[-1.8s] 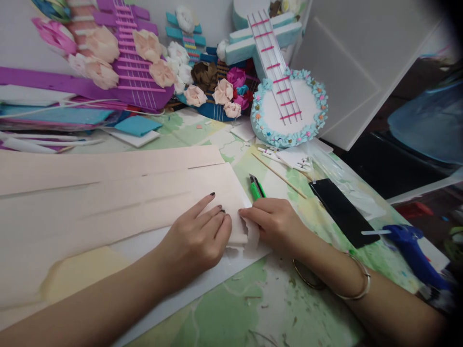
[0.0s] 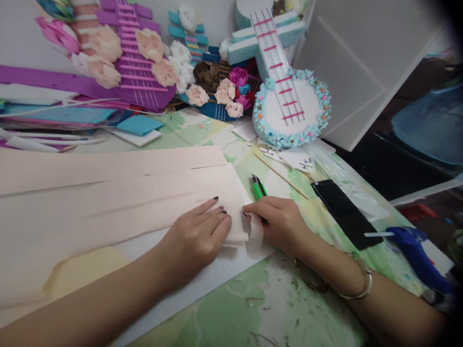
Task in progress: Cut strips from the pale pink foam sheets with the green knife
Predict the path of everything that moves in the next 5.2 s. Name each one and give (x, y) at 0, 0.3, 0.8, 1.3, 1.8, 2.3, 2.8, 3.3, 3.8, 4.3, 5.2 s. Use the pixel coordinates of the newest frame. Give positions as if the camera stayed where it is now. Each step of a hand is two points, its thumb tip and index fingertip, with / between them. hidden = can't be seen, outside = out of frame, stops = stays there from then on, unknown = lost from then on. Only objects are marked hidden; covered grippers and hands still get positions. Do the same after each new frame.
green utility knife: (258, 190) (258, 190) (258, 190) (258, 190) (258, 190) (258, 190) (258, 190) (258, 190) (267, 213) (272, 197) (275, 179)
pale pink foam strip: (163, 217) (163, 216) (161, 217) (160, 219) (160, 219) (149, 193) (151, 185) (152, 184) (163, 197) stops
left hand: (239, 236)/(233, 224) (236, 231)/(233, 225) (232, 230)/(232, 226) (232, 232)/(230, 228) (222, 229)/(230, 230) (214, 187)/(219, 191) (210, 177)/(206, 185) (205, 177)/(210, 172) (245, 244)/(257, 234) outside/(297, 336) outside/(267, 338)
right hand: (253, 212)/(244, 213) (250, 213)/(242, 211) (252, 211)/(244, 212) (253, 211)/(244, 213) (254, 212)/(243, 214) (250, 222)/(243, 225) (254, 224)/(250, 231) (255, 227)/(248, 231) (262, 199)/(273, 196) (270, 187)/(274, 190) (274, 173)/(272, 170)

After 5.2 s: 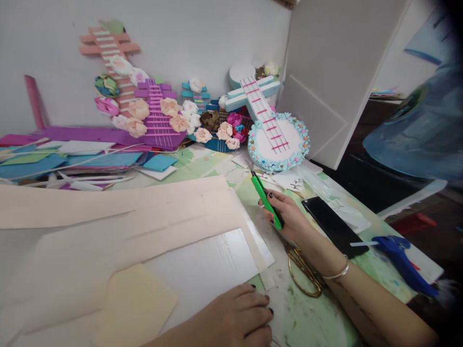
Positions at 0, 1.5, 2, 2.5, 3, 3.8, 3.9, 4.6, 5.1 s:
green utility knife: (267, 200) (283, 197) (279, 200) (325, 257) (303, 237) (284, 261) (282, 263) (292, 268) (298, 260)
left hand: (274, 343)/(269, 335) (239, 282)/(239, 241) (228, 309)/(235, 261) (225, 298)/(235, 264) outside/(236, 279) (226, 331)/(236, 282) (225, 334)/(237, 287) (217, 326)/(233, 306) (234, 252)/(247, 251)
right hand: (265, 196)/(264, 194) (277, 193)/(283, 193) (279, 220)/(288, 211) (320, 282)/(325, 280) (311, 260)/(321, 265) (274, 273)/(271, 275) (272, 276)/(272, 281) (300, 292)/(299, 277) (316, 280)/(309, 265)

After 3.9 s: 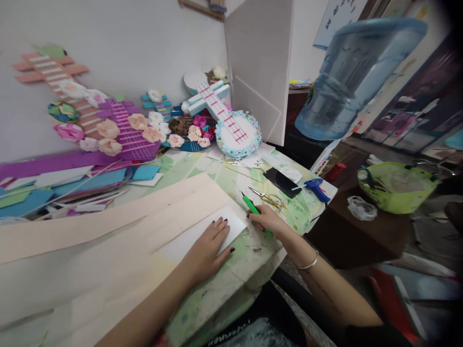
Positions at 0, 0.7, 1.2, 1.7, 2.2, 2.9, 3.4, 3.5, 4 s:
green utility knife: (253, 208) (260, 209) (263, 206) (267, 216) (266, 216) (261, 204) (254, 200) stops
left hand: (230, 248)/(232, 228) (225, 241)/(231, 234) (225, 212)/(233, 210) (229, 208)/(231, 208) (228, 206)/(229, 208) (219, 203)/(224, 196) (215, 201)/(221, 195) stops
right hand: (249, 217)/(250, 219) (265, 219)/(264, 213) (274, 212)/(270, 207) (277, 222)/(273, 218) (277, 223)/(275, 221) (272, 210)/(267, 204) (267, 202)/(259, 199) stops

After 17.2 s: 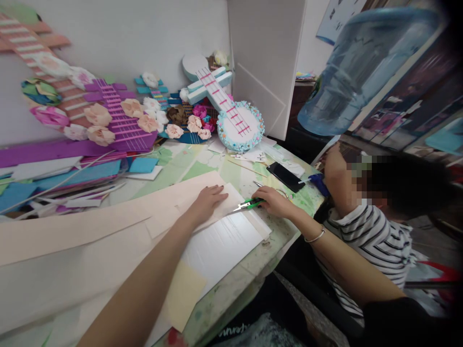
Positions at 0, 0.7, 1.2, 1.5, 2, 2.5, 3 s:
blue hot glue gun: (318, 182) (318, 182) (317, 179) (309, 166) (288, 161) (293, 166) (292, 165)
right hand: (261, 202)/(252, 202) (277, 187)/(274, 180) (313, 185)/(317, 181) (312, 178)/(312, 166) (291, 169)/(288, 162) (267, 188)/(264, 183) (294, 179)/(290, 174)

